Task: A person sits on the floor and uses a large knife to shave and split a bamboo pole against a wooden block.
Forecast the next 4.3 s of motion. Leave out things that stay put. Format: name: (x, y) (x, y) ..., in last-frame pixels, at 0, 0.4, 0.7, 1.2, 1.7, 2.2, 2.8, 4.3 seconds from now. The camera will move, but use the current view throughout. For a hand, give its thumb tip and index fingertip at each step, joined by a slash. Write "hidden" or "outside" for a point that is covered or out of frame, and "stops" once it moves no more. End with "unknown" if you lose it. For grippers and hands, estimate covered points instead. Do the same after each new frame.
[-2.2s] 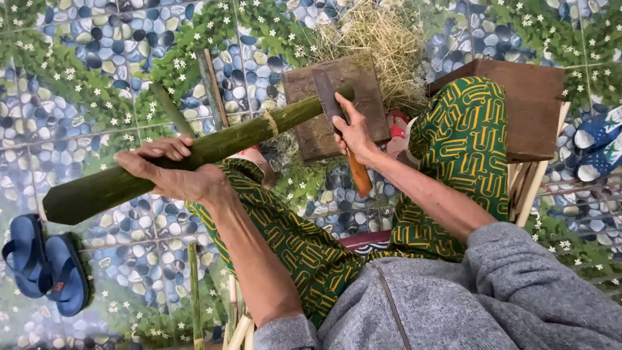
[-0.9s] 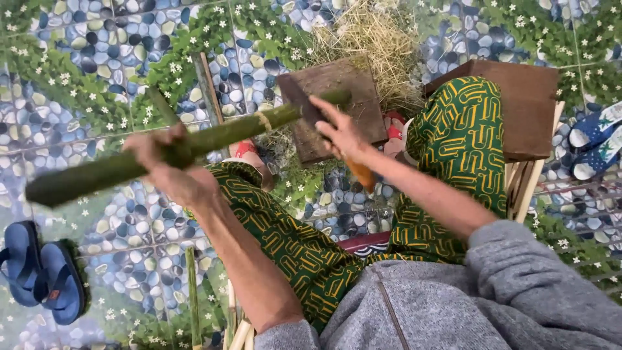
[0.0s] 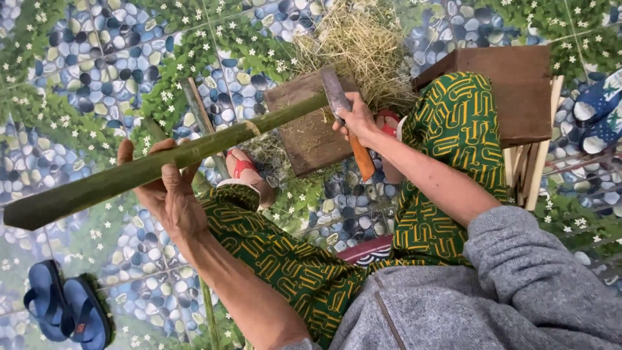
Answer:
large knife with orange handle: (347, 122) (346, 122) (346, 123) (339, 127) (325, 133) (332, 128) (321, 131) (308, 138)
left hand: (165, 162)/(124, 149) (200, 165)/(161, 147) (194, 157)/(160, 147) (189, 150)/(158, 143) (192, 150)/(160, 143) (191, 151)/(158, 145) (194, 148)/(159, 142) (195, 146)/(164, 140)
right hand: (340, 110)/(343, 99) (339, 112)/(342, 91) (339, 111)/(342, 90) (331, 113)/(333, 93) (317, 123)/(314, 101) (324, 114)/(325, 93) (311, 122)/(309, 97) (299, 132)/(293, 106)

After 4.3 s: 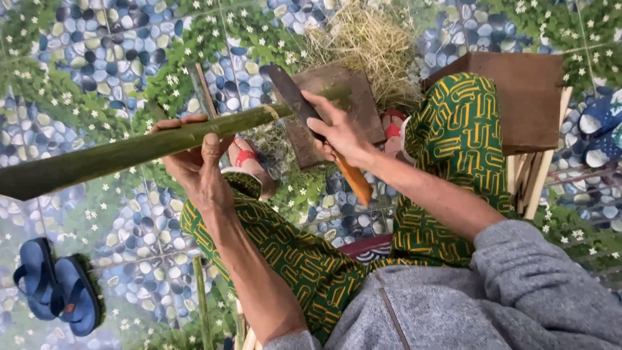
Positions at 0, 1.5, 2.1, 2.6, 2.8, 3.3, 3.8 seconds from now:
left hand: (209, 129)/(177, 120) (215, 126)/(177, 120) (221, 127)/(179, 119) stops
right hand: (310, 124)/(306, 97) (321, 114)/(318, 88) (316, 116)/(313, 89) (314, 118)/(309, 92) (305, 123)/(299, 96) (317, 116)/(313, 91) (311, 121)/(304, 94)

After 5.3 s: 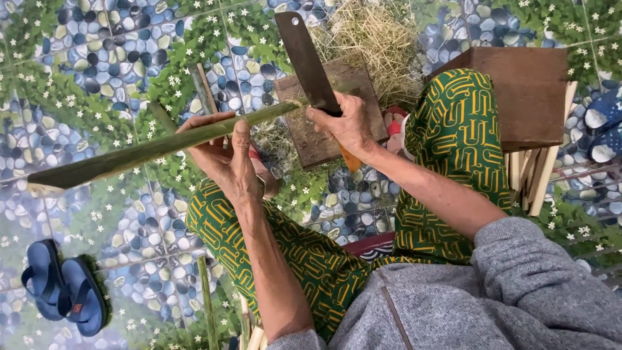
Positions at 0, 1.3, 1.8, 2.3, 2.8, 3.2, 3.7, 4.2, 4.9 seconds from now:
green bamboo piece: (212, 131) (188, 166) (190, 175) (186, 179) (182, 183) stops
large knife with orange handle: (322, 92) (346, 127) (336, 135) (323, 142) (339, 135) (337, 138) (322, 147) (329, 137) (326, 140)
left hand: (241, 117)/(206, 117) (155, 153)/(145, 159) (131, 184)/(159, 182) (131, 185)/(158, 183) (128, 189)/(149, 186) (128, 184)/(153, 184) (130, 183)/(157, 184) stops
right hand: (307, 111)/(314, 114) (339, 117)/(337, 125) (328, 126)/(327, 136) (314, 134)/(316, 144) (330, 124)/(330, 133) (328, 126)/(327, 134) (311, 137)/(313, 145) (321, 126)/(321, 135) (319, 127)/(320, 138)

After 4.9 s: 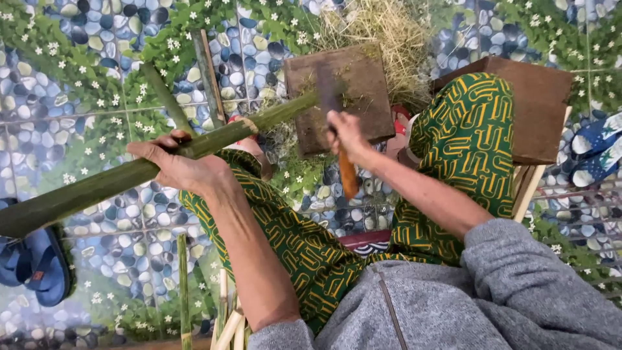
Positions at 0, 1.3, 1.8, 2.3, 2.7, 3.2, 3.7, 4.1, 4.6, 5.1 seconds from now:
green bamboo piece: (185, 153) (197, 141) (196, 139) (189, 141) (201, 136) (198, 136) (200, 138) (193, 144) (197, 137) (186, 126)
large knife with orange handle: (336, 128) (335, 126) (349, 121) (351, 112) (306, 120) (308, 124) (322, 110) (344, 111) (345, 104) (339, 112)
left hand: (131, 141)/(161, 146) (138, 131)/(170, 133) (142, 131)/(165, 133) (134, 131)/(166, 131) (141, 128)/(170, 127) (136, 127)/(161, 125) (137, 134)/(175, 142) (137, 138)/(176, 148) (136, 129)/(176, 143) (204, 88)/(180, 90)
right hand: (331, 114)/(330, 126) (327, 116)/(327, 127) (342, 108)/(340, 119) (342, 109)/(342, 99) (316, 134)/(308, 109) (315, 136)/(307, 112) (328, 122)/(323, 103) (345, 118)/(340, 104) (344, 111)/(340, 97) (326, 112)/(329, 98)

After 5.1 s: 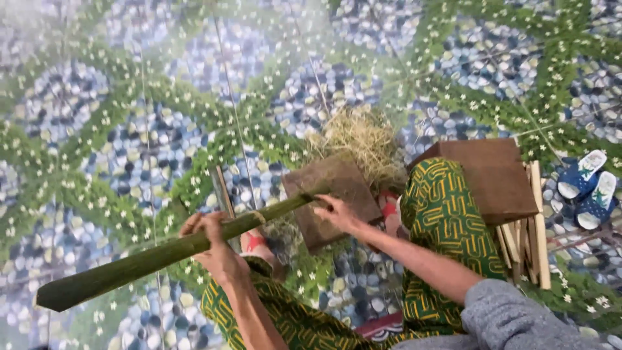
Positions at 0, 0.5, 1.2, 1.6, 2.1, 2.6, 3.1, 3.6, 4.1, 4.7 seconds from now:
green bamboo piece: (199, 242) (221, 219) (212, 222) (206, 228) (219, 224) (217, 227) (223, 223) (205, 231) (210, 223) (209, 220)
large knife with orange handle: (326, 207) (336, 212) (343, 201) (342, 199) (331, 208) (337, 204) (346, 204) (366, 176) (374, 162) (373, 167)
left hand: (211, 213)/(195, 217) (281, 201)/(265, 190) (260, 202)/(251, 195) (248, 205)/(233, 200) (262, 200)/(248, 197) (265, 203)/(251, 198) (265, 202)/(256, 197) (220, 218)/(212, 213) (230, 217)/(220, 205) (232, 219)/(222, 206)
right hand: (314, 209)/(316, 197) (320, 208)/(321, 197) (334, 189)/(334, 189) (339, 194)/(337, 189) (324, 209)/(320, 203) (332, 202)/(329, 198) (346, 194)/(343, 195) (361, 164)/(363, 167) (367, 154)/(373, 153) (366, 159)/(372, 158)

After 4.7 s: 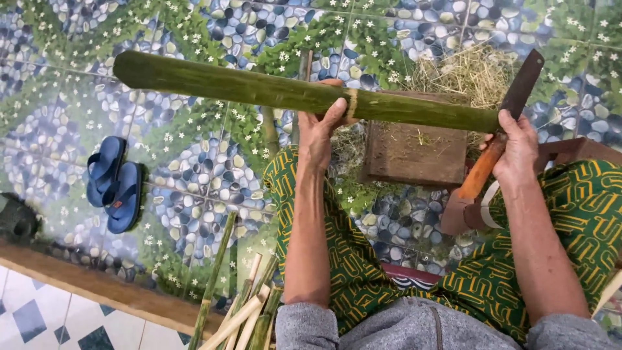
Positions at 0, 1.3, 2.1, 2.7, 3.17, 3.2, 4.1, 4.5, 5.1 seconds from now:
green bamboo piece: (306, 96) (299, 98) (323, 99) (338, 114) (343, 111) (344, 112) (351, 108) stops
large knife with orange handle: (502, 126) (473, 140) (449, 150) (440, 159) (437, 161) (437, 161) (433, 157) (426, 152) (433, 151)
left hand: (342, 102)/(334, 85) (347, 98)/(338, 87) (369, 104)/(362, 94) (391, 121)/(382, 107) (393, 118)/(385, 105) (394, 117)/(385, 104) (397, 114)/(387, 103) (399, 114)/(390, 104) (405, 112)/(395, 103)
right hand: (501, 112)/(507, 115) (472, 127)/(474, 124) (447, 141)/(450, 137) (442, 152)/(440, 152) (439, 152)/(434, 154) (438, 152)/(434, 153) (428, 170)/(430, 162) (418, 164)/(418, 149) (422, 163)/(427, 146)

